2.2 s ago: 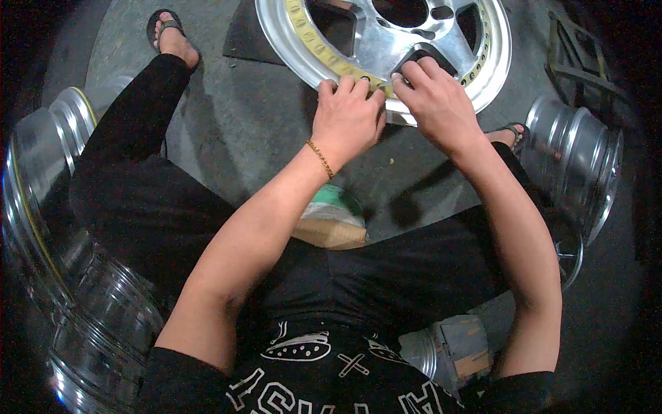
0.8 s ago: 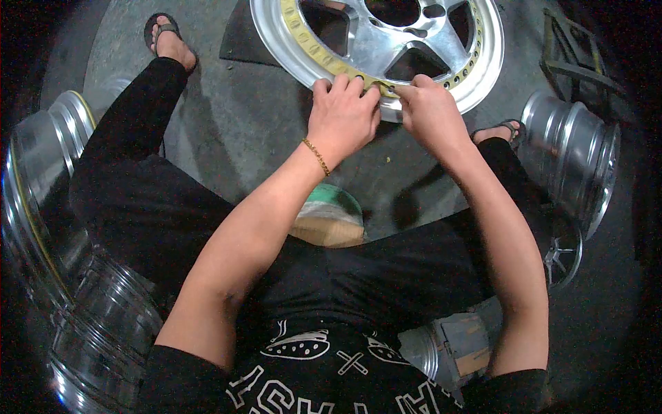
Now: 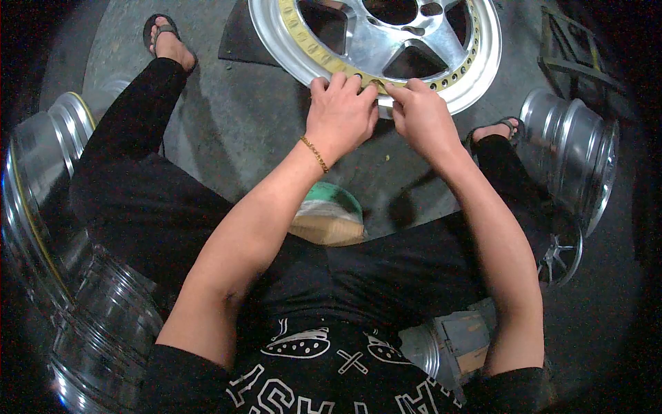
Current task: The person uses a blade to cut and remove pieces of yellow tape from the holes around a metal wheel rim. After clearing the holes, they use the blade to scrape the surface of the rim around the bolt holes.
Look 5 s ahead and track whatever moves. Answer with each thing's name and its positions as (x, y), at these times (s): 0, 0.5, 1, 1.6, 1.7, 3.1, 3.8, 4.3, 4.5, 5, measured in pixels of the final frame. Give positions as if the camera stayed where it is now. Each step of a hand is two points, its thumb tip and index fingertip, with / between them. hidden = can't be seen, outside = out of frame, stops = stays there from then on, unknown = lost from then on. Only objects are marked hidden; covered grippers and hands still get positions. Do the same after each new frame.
small metal blade: (382, 86) (383, 87) (388, 95) (386, 101) (385, 99) (382, 100) (387, 101) (443, 82) (521, 78) (530, 57)
left hand: (373, 105)/(374, 86) (372, 102)/(375, 85) (371, 102)/(374, 85) (371, 100)/(370, 89) (372, 100)/(371, 90) (371, 96)/(373, 83) (370, 84)/(372, 82) (367, 61)/(362, 52) (401, 121)/(381, 116) (386, 174)/(381, 163)
right hand: (397, 105)/(389, 84) (397, 105)/(390, 87) (396, 105)/(391, 90) (389, 107)/(387, 93) (389, 107)/(388, 93) (385, 108)/(388, 98) (388, 113)/(390, 98) (448, 103)/(449, 82) (523, 102)/(516, 79) (533, 79)/(532, 55)

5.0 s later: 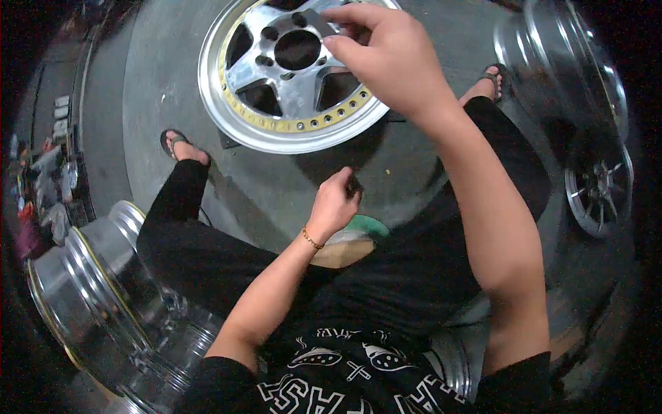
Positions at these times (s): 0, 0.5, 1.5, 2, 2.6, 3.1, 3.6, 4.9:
small metal blade: (320, 25) (351, 4) outside outside outside outside outside outside
left hand: (358, 189)/(350, 181) (356, 187)/(346, 181) (358, 178)/(354, 179) (354, 181)/(355, 181) (366, 174)/(361, 171) (320, 137)/(313, 123) (317, 137)/(311, 117) (319, 133)/(307, 129)
right hand: (330, 39)/(333, 16) (357, 24)/(357, 0) (404, 4)/outside (405, 10)/outside (408, 7)/outside (407, 6)/outside (406, 9)/outside (415, 7)/outside

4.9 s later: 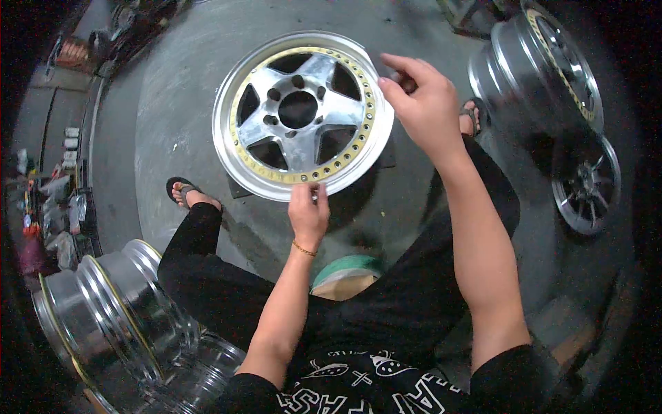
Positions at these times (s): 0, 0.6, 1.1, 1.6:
small metal blade: (379, 65) (384, 60) (375, 53) (414, 87)
left hand: (320, 183)/(310, 180) (357, 245)/(360, 232) (351, 224)/(343, 230) (223, 178)/(237, 175)
right hand: (385, 77)/(386, 57) (390, 75)/(392, 53) (384, 64)/(388, 58) (409, 93)/(408, 99)

